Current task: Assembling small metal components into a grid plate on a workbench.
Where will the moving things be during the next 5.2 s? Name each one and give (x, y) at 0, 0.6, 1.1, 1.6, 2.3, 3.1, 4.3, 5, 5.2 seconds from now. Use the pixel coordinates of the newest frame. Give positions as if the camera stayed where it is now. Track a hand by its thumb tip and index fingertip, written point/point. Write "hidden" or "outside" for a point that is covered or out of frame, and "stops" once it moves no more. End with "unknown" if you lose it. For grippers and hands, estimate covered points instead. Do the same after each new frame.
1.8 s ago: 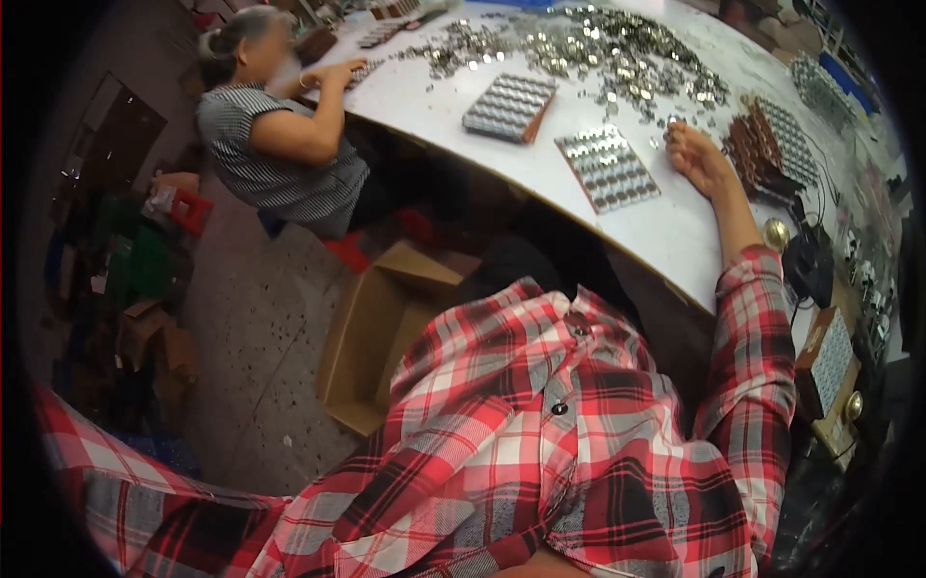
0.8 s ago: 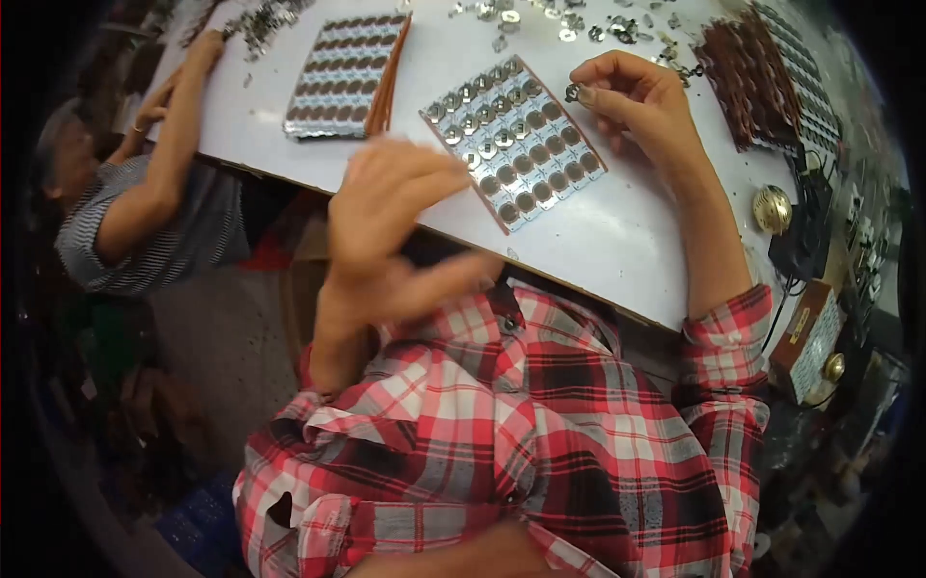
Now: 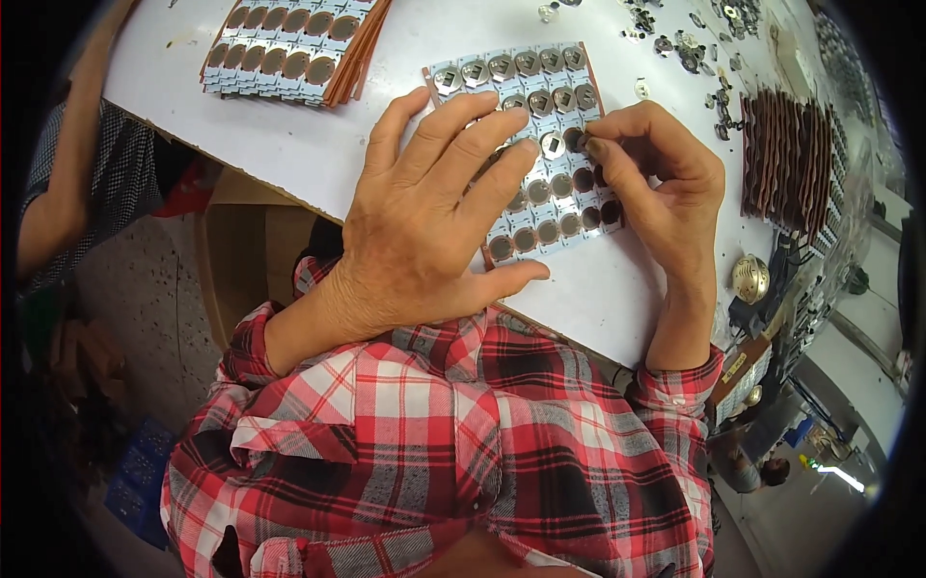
small silver metal disc: hidden hidden hidden (648, 98) (661, 130) (587, 139) (585, 134) (576, 131) (576, 131)
left hand: (520, 263)/(530, 153) (532, 256)/(527, 155) (523, 261)/(526, 155) (520, 259)/(536, 158) (504, 251)/(532, 156) (524, 253)/(529, 156) unknown
right hand: (598, 147)/(594, 135) (590, 140)/(584, 125) (586, 148)/(578, 130) (658, 104)/(650, 88) (685, 129)/(676, 102) (599, 129)/(603, 108) (605, 134)/(603, 120) (608, 18)/outside (654, 36)/(636, 24)

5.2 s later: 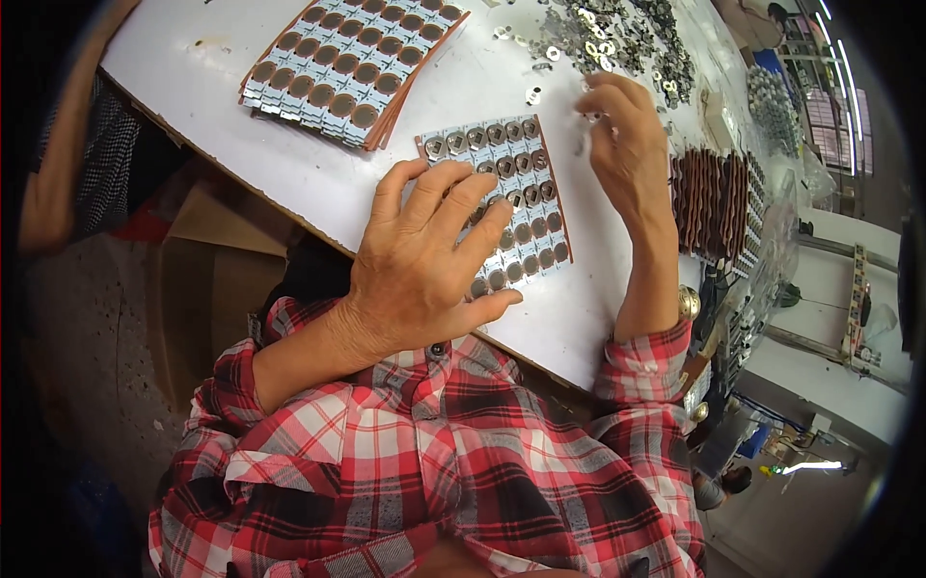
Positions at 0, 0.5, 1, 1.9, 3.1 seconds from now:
small silver metal disc: (534, 95) (552, 113) (568, 132) (548, 232) (505, 236)
left hand: (497, 292)/(502, 210) (495, 288)/(502, 210) (491, 281)/(495, 205) (562, 271)/(554, 260) (478, 187)/(502, 157)
right hand: (603, 112)/(590, 102) (572, 114)/(561, 100) (578, 140)/(573, 123) (556, 246)/(555, 233) (518, 230)/(513, 219)

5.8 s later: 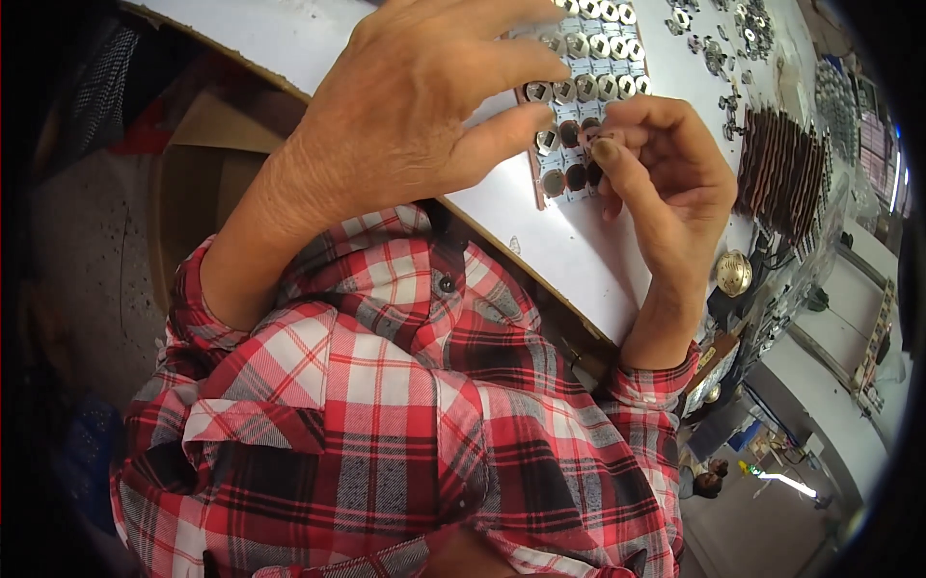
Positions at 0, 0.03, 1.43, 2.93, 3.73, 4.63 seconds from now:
small silver metal disc: (595, 139) (588, 135) (544, 133) stops
small silver metal disc: hidden hidden (715, 132) (667, 157) (602, 145) (588, 135)
left hand: (545, 96)/(576, 62) (546, 101)/(575, 62) (497, 117)/(553, 55) (483, 118)/(544, 56) (552, 135)/(584, 54) (570, 122)/(580, 65)
right hand: (614, 143)/(609, 104) (604, 144)/(601, 108) (728, 140)/(728, 112) (688, 153)/(690, 139) (611, 143)/(607, 126) (599, 139)/(594, 121)

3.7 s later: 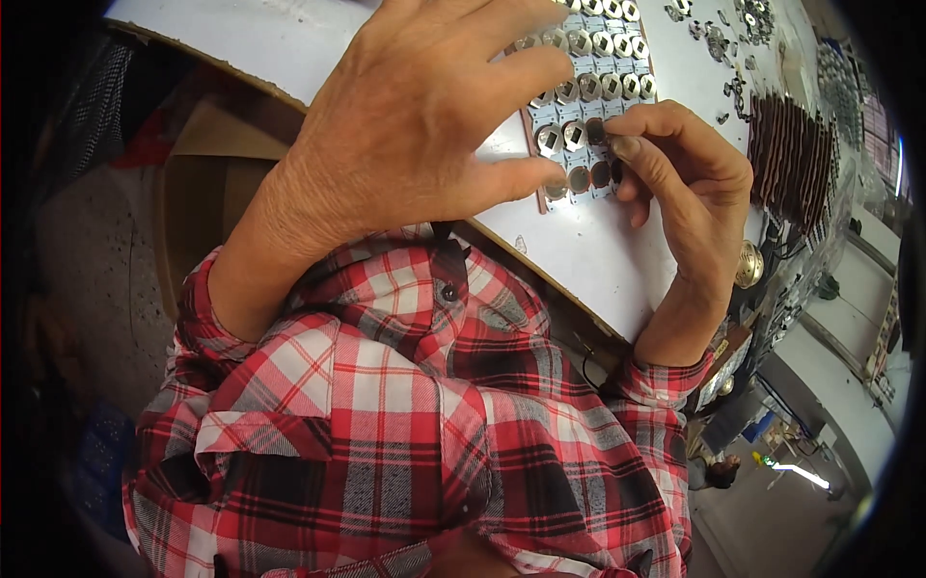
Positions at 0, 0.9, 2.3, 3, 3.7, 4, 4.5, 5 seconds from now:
small silver metal disc: (611, 142) (597, 131) (586, 131) stops
small silver metal disc: hidden hidden (660, 134) (620, 136) (610, 131) stops
small silver metal disc: hidden hidden hidden hidden hidden (728, 90) (695, 108) (688, 102)
left hand: (559, 133)/(588, 48) (576, 119)/(584, 60) (580, 133)/(586, 62) (575, 142)/(616, 79) (530, 144)/(574, 67) (517, 141)/(571, 67) (514, 132)/(574, 70) (580, 149)/(607, 86)
right hand: (619, 138)/(615, 121) (607, 134)/(601, 116) (657, 132)/(654, 106) (619, 132)/(618, 116) (610, 137)/(605, 117) (726, 110)/(729, 86) (699, 114)/(698, 97) (694, 100)/(696, 90)

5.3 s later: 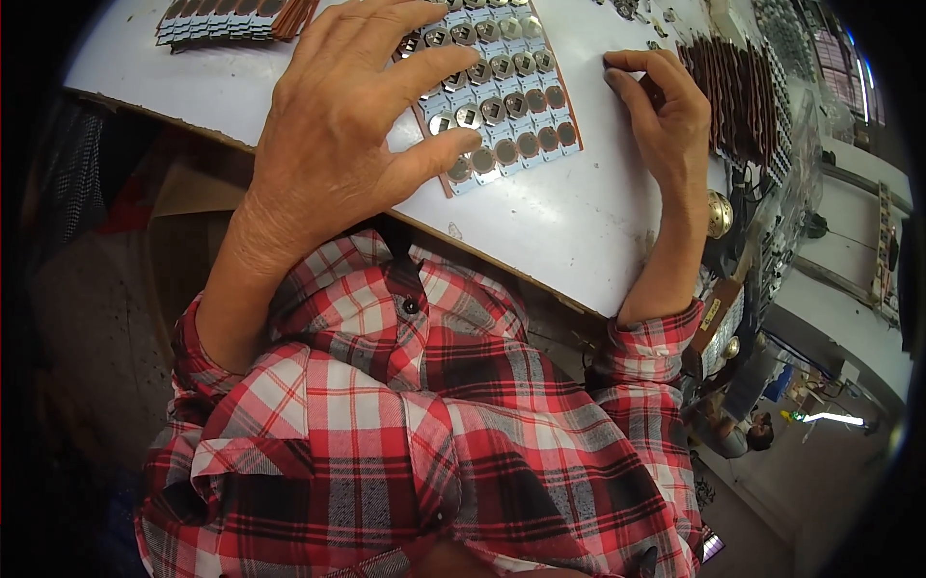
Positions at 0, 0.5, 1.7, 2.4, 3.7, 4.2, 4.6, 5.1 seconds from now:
small silver metal disc: (608, 66) (549, 99) (531, 99) stops
small silver metal disc: hidden hidden (657, 52) (618, 87) (605, 83) (563, 109) (545, 93) (546, 93)
left hand: (484, 141)/(473, 69) (494, 131)/(488, 56) (443, 135)/(470, 54) (440, 126)/(470, 54) (441, 125)/(467, 54) (488, 120)/(470, 55) stops
right hand: (620, 72)/(614, 58) (564, 93)/(555, 69) (655, 60)/(656, 41) (643, 83)/(635, 57) (619, 94)/(612, 86) (582, 104)/(580, 114) (564, 93)/(553, 84) (562, 100)/(557, 81)

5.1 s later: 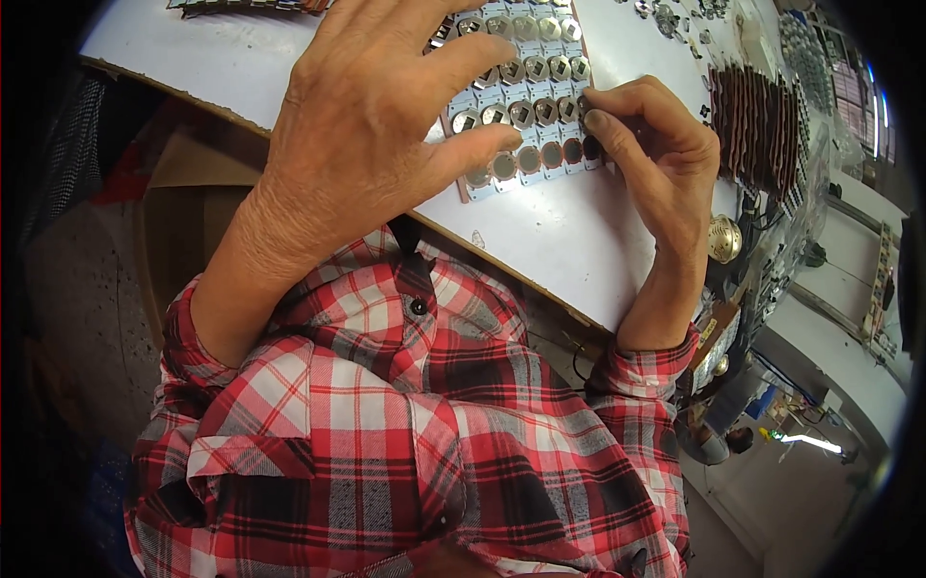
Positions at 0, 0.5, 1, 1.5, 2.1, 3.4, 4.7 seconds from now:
light blue grid plate: (524, 71) (517, 59) (533, 61) (536, 64) (551, 50) (549, 41) (549, 41)
small silver metal disc: (586, 107) (604, 66) stops
small silver metal disc: (642, 83) (642, 83) (630, 80) (614, 72) (629, 106) (529, 124) (511, 126)
left hand: (524, 122)/(521, 55) (494, 131)/(472, 43) (509, 119)/(519, 23) (507, 128)/(515, 27) (517, 93)/(528, 13) (506, 82)/(519, 2) (471, 86)/(510, 19)
right hand: (592, 111)/(589, 92) (655, 86)/(656, 75) (637, 89)/(640, 73) (640, 75)/(628, 46) (638, 107)/(625, 86) (545, 128)/(547, 113) (715, 115)/(718, 97)

